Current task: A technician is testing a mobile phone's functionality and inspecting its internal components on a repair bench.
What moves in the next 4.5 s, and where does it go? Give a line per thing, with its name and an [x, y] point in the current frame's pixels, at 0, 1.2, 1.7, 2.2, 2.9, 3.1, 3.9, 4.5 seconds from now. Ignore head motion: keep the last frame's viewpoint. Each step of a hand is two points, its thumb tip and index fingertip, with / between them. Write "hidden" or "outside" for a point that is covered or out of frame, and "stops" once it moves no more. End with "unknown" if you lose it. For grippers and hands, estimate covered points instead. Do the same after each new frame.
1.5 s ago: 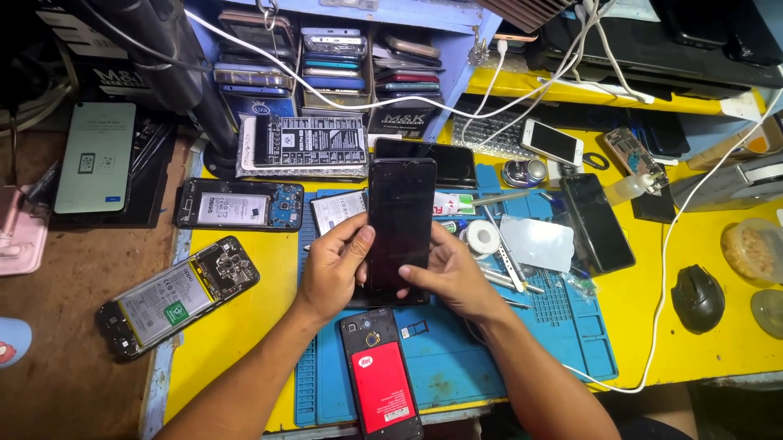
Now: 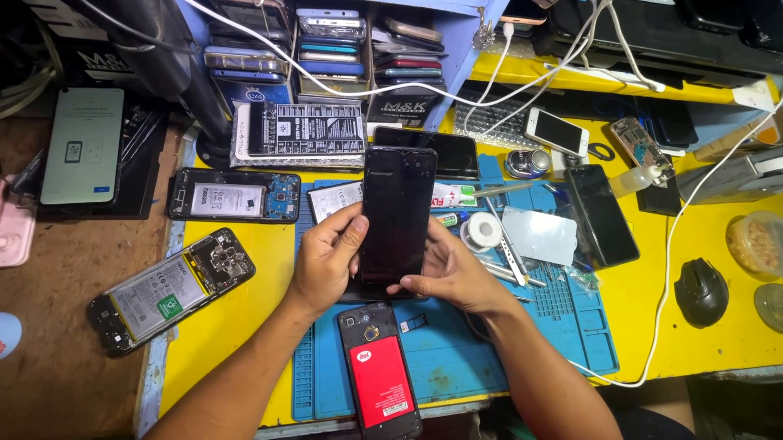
right hand: [397, 287]/[390, 219] [395, 285]/[390, 218] [389, 289]/[390, 222] [392, 278]/[392, 216] [392, 280]/[393, 212] [391, 281]/[396, 212] [388, 273]/[396, 206] [399, 268]/[393, 205]

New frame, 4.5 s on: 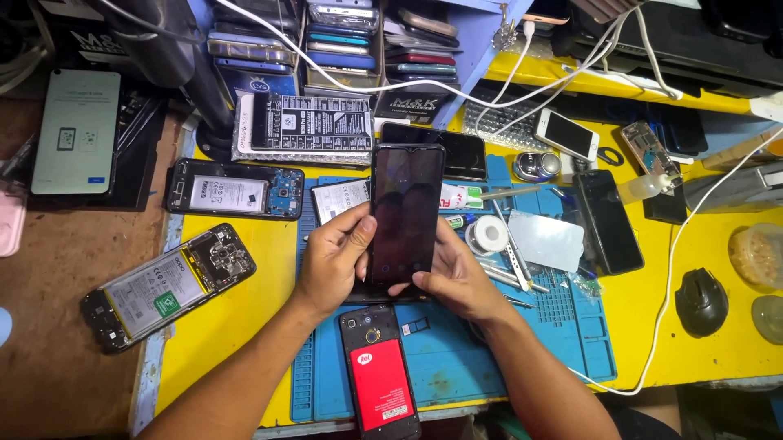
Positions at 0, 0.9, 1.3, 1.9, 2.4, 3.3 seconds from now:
black smartphone with dim screen: [405, 215] [417, 229] stops
left hand: [366, 220]/[379, 205] [381, 230]/[392, 217] [378, 227]/[390, 211] stops
right hand: [407, 279]/[403, 213] [457, 221]/[426, 205] [436, 238]/[421, 214] [428, 256]/[420, 210] [435, 245]/[417, 208] [422, 257]/[417, 212]

